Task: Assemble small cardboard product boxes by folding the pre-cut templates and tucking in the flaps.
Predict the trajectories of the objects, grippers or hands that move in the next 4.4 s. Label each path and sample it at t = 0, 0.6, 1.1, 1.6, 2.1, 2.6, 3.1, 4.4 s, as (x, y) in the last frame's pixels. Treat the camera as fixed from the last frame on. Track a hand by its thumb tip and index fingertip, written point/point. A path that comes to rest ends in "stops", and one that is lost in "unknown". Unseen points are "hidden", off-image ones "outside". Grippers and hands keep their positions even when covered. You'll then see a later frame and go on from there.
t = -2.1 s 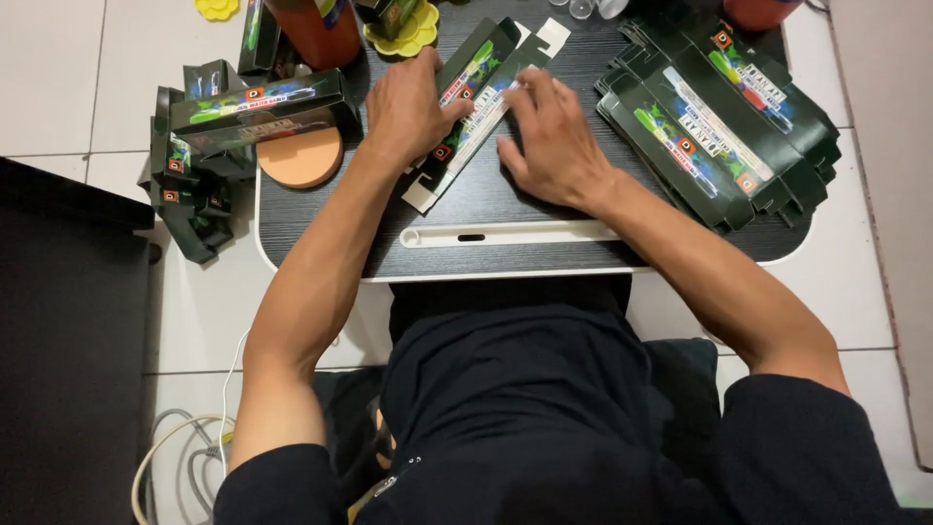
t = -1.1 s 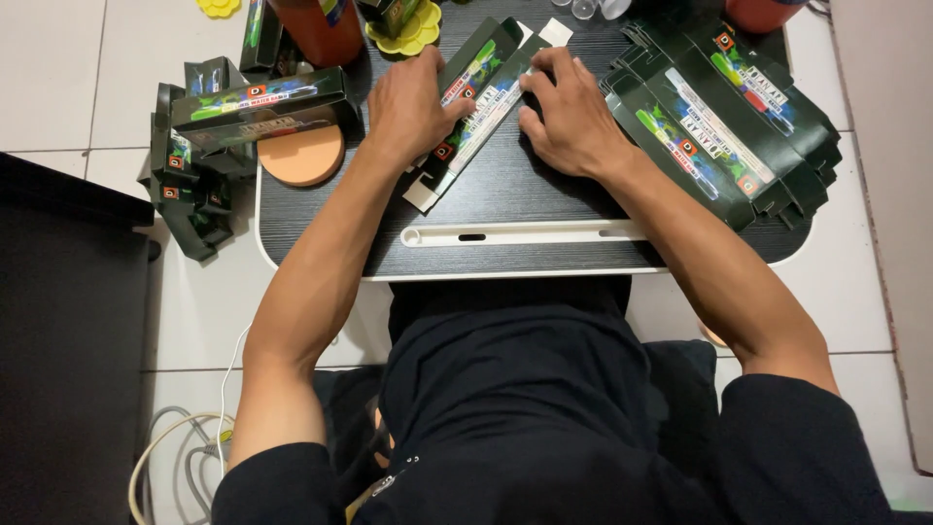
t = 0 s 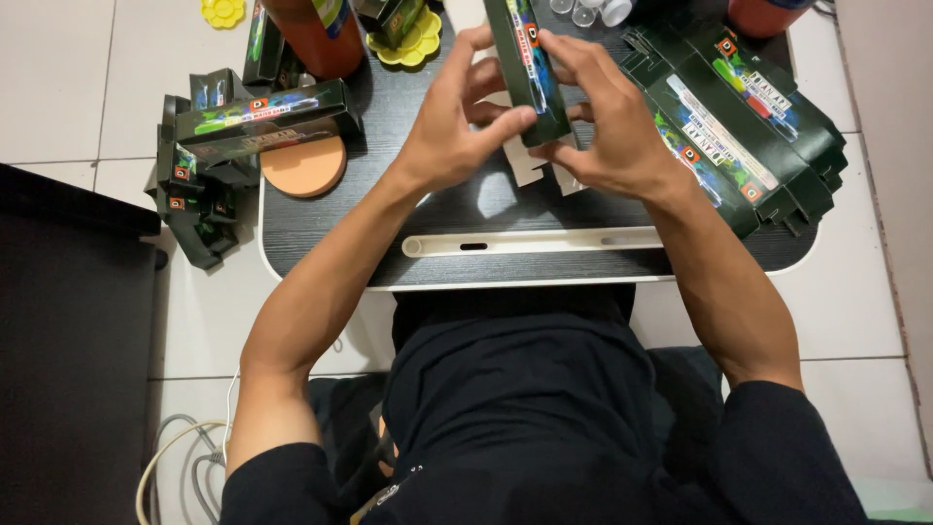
dark green printed cardboard box template with white inside: (528, 76) (542, 62) (526, 74) (526, 83) (486, 94) (480, 100) stops
left hand: (537, 114)/(517, 38) (493, 157)/(526, 82) (497, 150)/(517, 108) (498, 124)/(509, 123) (464, 131)/(465, 142) (494, 138)/(499, 111) (492, 119)/(484, 83) (485, 127)/(483, 106)
right hand: (533, 150)/(541, 36) (600, 46)/(615, 24) (579, 60)/(582, 40) (580, 63)/(586, 47) (563, 111)/(558, 81) (544, 108)/(529, 81) (526, 114)/(523, 110) (532, 126)/(534, 106)

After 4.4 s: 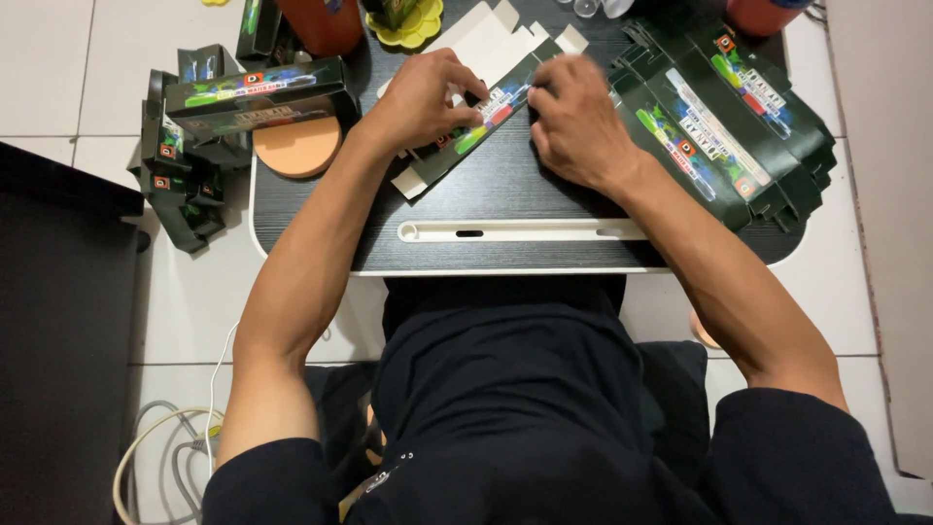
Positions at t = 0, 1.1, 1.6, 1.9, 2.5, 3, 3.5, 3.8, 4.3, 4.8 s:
left hand: (487, 121)/(485, 100) (481, 118)/(483, 103) (478, 117)/(484, 102) (479, 118)/(483, 104) (479, 119)/(485, 104) (497, 128)/(483, 80) (508, 120)/(481, 126) (508, 121)/(478, 139) (508, 120)/(480, 137) (505, 95)/(508, 79)
right hand: (534, 122)/(535, 102) (496, 168)/(491, 143) (484, 192)/(469, 159) (472, 204)/(455, 172) (468, 194)/(448, 169) (513, 124)/(528, 107) (518, 115)/(527, 90) (519, 118)/(528, 103) (524, 114)/(533, 108) (546, 84)/(573, 31)

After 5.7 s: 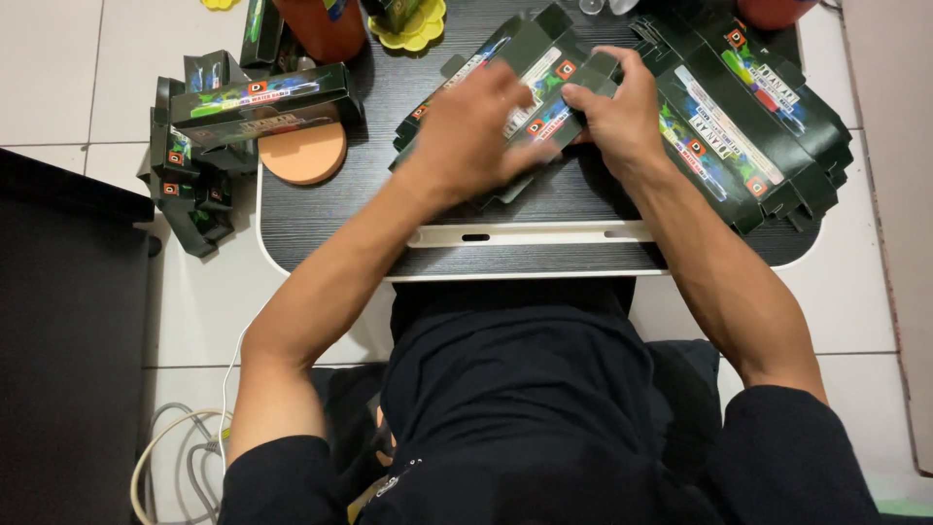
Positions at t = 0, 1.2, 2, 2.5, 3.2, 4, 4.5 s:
dark green printed cardboard box template with white inside: (506, 105) (486, 91) (484, 91) (481, 87) (484, 79) (492, 87) (490, 90)
left hand: (556, 153)/(526, 107) (477, 162)/(487, 146) (461, 149)/(471, 155) (477, 154)/(476, 163) (504, 165)/(484, 134) (480, 125)/(463, 119) (474, 121)/(463, 117)
right hand: (564, 87)/(590, 54) (556, 123)/(547, 128) (562, 152)/(531, 137) (563, 143)/(542, 131) (549, 120)/(558, 117) (535, 115)/(557, 113) (534, 146)/(545, 133)

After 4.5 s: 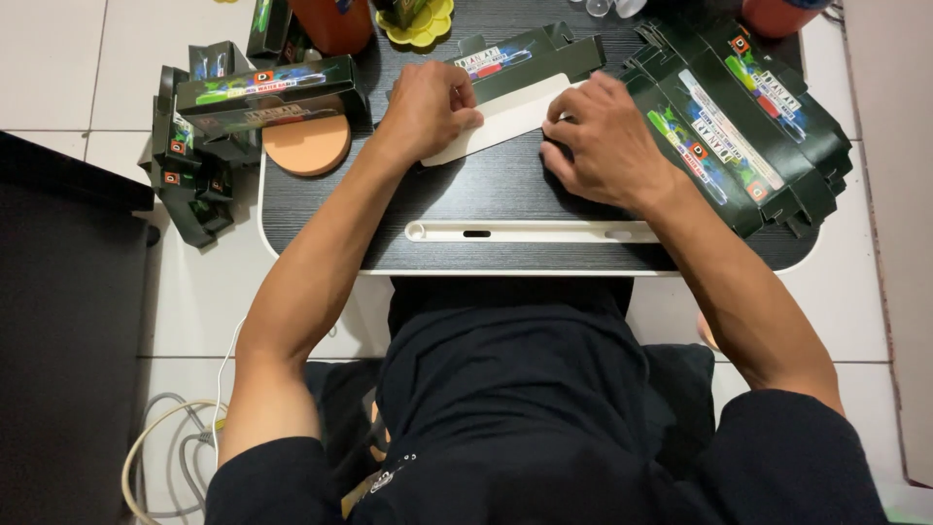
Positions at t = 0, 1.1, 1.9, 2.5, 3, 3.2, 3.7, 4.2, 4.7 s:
dark green printed cardboard box template with white inside: (496, 90) (494, 95) (496, 96) (505, 100) (513, 105) (504, 97) stops
left hand: (479, 121)/(468, 117) (478, 123)/(463, 114) (465, 119)/(463, 112) (503, 145)/(466, 111) (472, 137)/(474, 110) (476, 117)/(466, 74) (509, 132)/(482, 91) (478, 154)/(484, 89) (462, 157)/(486, 97)
right hand: (539, 147)/(549, 135) (490, 198)/(481, 157) (462, 196)/(444, 164) (542, 115)/(567, 87) (554, 118)/(578, 79) (545, 91)/(571, 20) (508, 126)/(540, 80) (514, 132)/(541, 80) (548, 123)/(558, 67)

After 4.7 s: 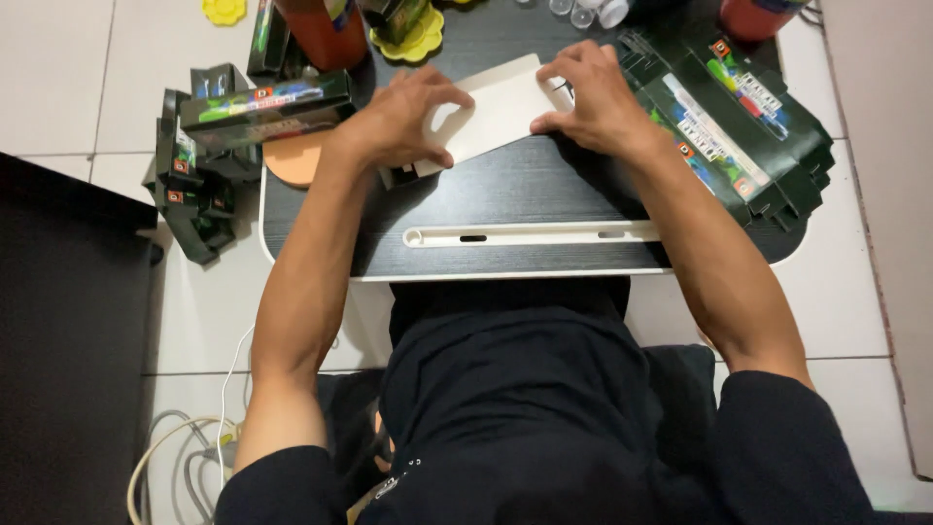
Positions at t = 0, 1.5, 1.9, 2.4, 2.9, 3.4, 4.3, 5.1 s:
dark green printed cardboard box template with white inside: (490, 112) (562, 100) (548, 108) (474, 110) (475, 105) (482, 102) (483, 96) (487, 102)
left hand: (450, 167)/(472, 110) (489, 241)/(533, 98) (496, 116)/(526, 106) (478, 153)/(469, 157) (498, 148)/(487, 143) (464, 125)/(462, 100) (496, 139)/(455, 118) (466, 156)/(437, 129)
right hand: (533, 133)/(540, 79) (610, 64)/(622, 12) (590, 67)/(583, 29) (511, 196)/(519, 148) (551, 137)/(539, 139) (543, 120)/(532, 103) (505, 132)/(521, 118) (526, 141)/(535, 111)

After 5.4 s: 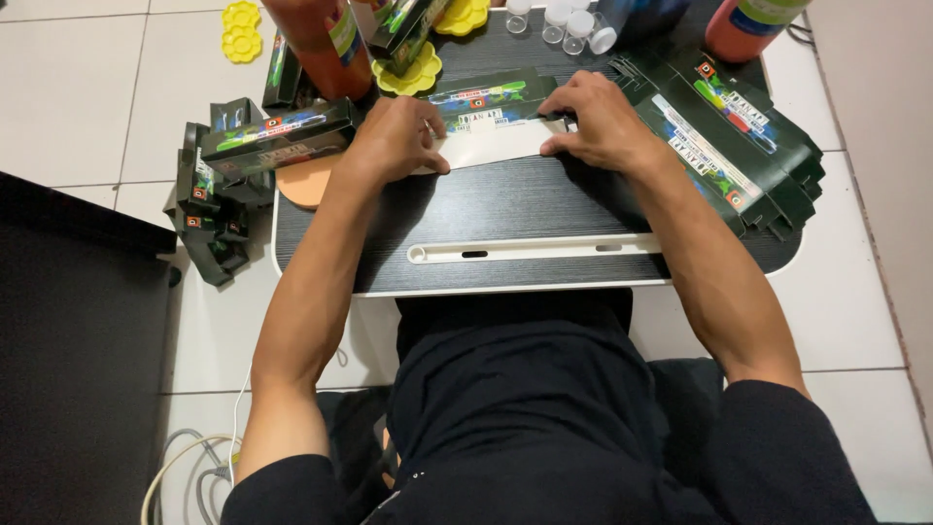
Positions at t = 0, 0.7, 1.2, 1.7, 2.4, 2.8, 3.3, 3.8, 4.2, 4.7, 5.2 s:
dark green printed cardboard box template with white inside: (488, 122) (493, 123) (488, 120) (477, 121) (517, 85) (506, 97) (510, 151) (521, 188) (518, 188) (516, 189) (509, 191)
left hand: (450, 176)/(440, 141) (423, 172)/(440, 160) (490, 154)/(497, 112) (502, 150)/(480, 156) (461, 108)/(453, 100) (443, 75)/(426, 67) (449, 93)/(444, 81) (469, 124)/(468, 108) (485, 129)/(476, 117) (474, 112)/(463, 107) (474, 111)/(442, 138)
right hand: (543, 153)/(542, 112) (553, 153)/(556, 129) (533, 133)/(542, 133) (533, 140)/(544, 142) (590, 104)/(661, 15) (525, 113)/(533, 68) (522, 128)/(552, 40) (486, 172)/(488, 131) (482, 172)/(490, 132) (480, 172)/(492, 114) (477, 173)/(488, 114)

